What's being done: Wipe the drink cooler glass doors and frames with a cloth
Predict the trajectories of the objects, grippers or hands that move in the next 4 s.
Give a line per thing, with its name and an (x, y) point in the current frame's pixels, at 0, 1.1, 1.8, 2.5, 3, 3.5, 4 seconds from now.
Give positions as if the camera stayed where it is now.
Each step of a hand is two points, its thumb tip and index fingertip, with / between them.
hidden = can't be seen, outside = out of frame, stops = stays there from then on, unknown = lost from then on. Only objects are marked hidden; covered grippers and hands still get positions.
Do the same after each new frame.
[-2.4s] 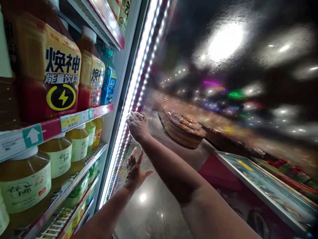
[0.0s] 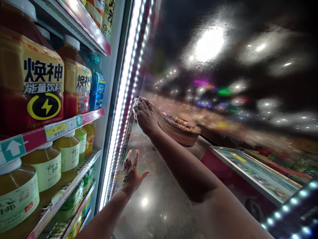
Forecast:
crumpled off-white cloth: (142, 106) (162, 111) (187, 117) (206, 128) (226, 141) (237, 148) (255, 161)
left hand: (146, 168)/(138, 151) (146, 168)/(137, 151) (148, 165)/(137, 149) (146, 150)/(138, 138) (147, 151)/(137, 133) stops
right hand: (136, 113)/(132, 106) (154, 119)/(149, 110) (178, 125)/(172, 112) (196, 136)/(190, 122) (220, 147)/(213, 129) (227, 155)/(219, 137) (243, 170)/(238, 150)

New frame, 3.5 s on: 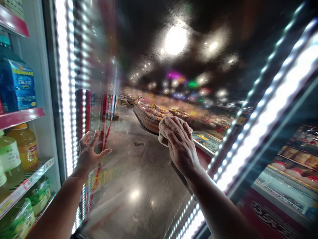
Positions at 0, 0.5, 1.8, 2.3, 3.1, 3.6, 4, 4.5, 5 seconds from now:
crumpled off-white cloth: (173, 130) (185, 138) (211, 145) (210, 134) (199, 125) (183, 125) (173, 119) (169, 108) (156, 109)
left hand: (110, 148)/(97, 132) (109, 147)/(97, 132) (107, 149)/(94, 132) (108, 150)/(95, 132) (110, 148)/(97, 130) (109, 146)/(96, 129) (108, 145)/(98, 130) (109, 143)/(93, 122) (110, 144)/(100, 123)
right hand: (169, 137)/(160, 123) (180, 147)/(173, 132) (210, 148)/(209, 133) (202, 141)/(200, 126) (192, 131)/(190, 118) (178, 130)/(172, 115) (169, 124)/(160, 110) (163, 117)/(156, 103) (152, 114)/(146, 103)

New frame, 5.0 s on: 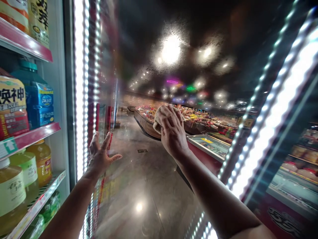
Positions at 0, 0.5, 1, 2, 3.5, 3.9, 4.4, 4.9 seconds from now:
crumpled off-white cloth: (166, 118) (161, 113) (154, 111) (137, 110) (117, 107) (109, 109) (102, 109) (96, 101)
left hand: (120, 153)/(109, 134) (122, 151)/(111, 133) (117, 145)/(106, 127) (117, 143)/(106, 124) (118, 144)/(103, 121) (118, 145)/(101, 120) stops
right hand: (163, 123)/(156, 112) (157, 118)/(151, 107) (150, 117)/(144, 107) (131, 117)/(127, 107) (110, 114)/(106, 106) (104, 113)/(99, 108) (94, 113)/(90, 108) (89, 106)/(85, 102)

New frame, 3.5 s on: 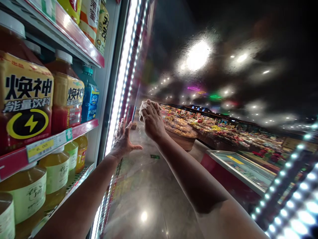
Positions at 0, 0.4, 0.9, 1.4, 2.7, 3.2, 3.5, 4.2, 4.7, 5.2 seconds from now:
crumpled off-white cloth: (149, 110) (141, 111) (134, 110) (130, 103) (140, 103) (144, 103) (148, 105) (163, 106) (166, 111) (175, 109)
right hand: (142, 116)/(138, 108) (136, 115)/(132, 109) (127, 114)/(123, 109) (123, 107)/(120, 103) (134, 106)/(129, 101) (138, 108)/(133, 102) (142, 110)/(138, 104) (157, 110)/(151, 104) (160, 116)/(154, 109) (169, 113)/(163, 107)

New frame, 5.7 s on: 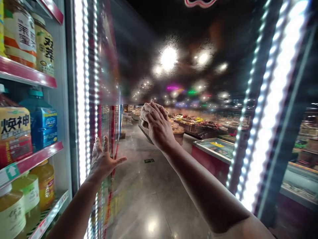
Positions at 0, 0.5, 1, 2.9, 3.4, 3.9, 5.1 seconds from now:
crumpled off-white cloth: (151, 115) (152, 122) (169, 119) (219, 133) (236, 125) (228, 109) (193, 118)
right hand: (142, 123)/(138, 113) (148, 128)/(143, 117) (162, 126)/(156, 115) (224, 138)/(218, 122) (230, 129)/(226, 112) (224, 120)/(217, 104) (195, 120)/(185, 107)

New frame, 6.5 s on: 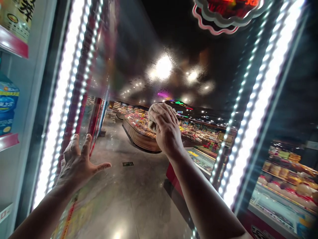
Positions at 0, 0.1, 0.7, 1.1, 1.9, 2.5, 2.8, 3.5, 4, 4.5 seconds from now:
crumpled off-white cloth: (160, 116) (166, 119) (154, 106) (143, 111) (138, 104) (122, 101) (122, 94) (115, 90) (100, 98) (98, 84)
left hand: (109, 158)/(89, 134) (109, 158)/(89, 135) (110, 159)/(90, 135) (110, 159)/(90, 134) (107, 151)/(89, 131) stops
right hand: (161, 121)/(152, 110) (162, 121)/(152, 110) (152, 114)/(142, 103) (142, 115)/(133, 106) (133, 107)/(122, 98) (121, 107)/(110, 96) (119, 104)/(107, 93) (108, 99)/(98, 90) (94, 98)/(85, 92) (86, 90)/(80, 87)

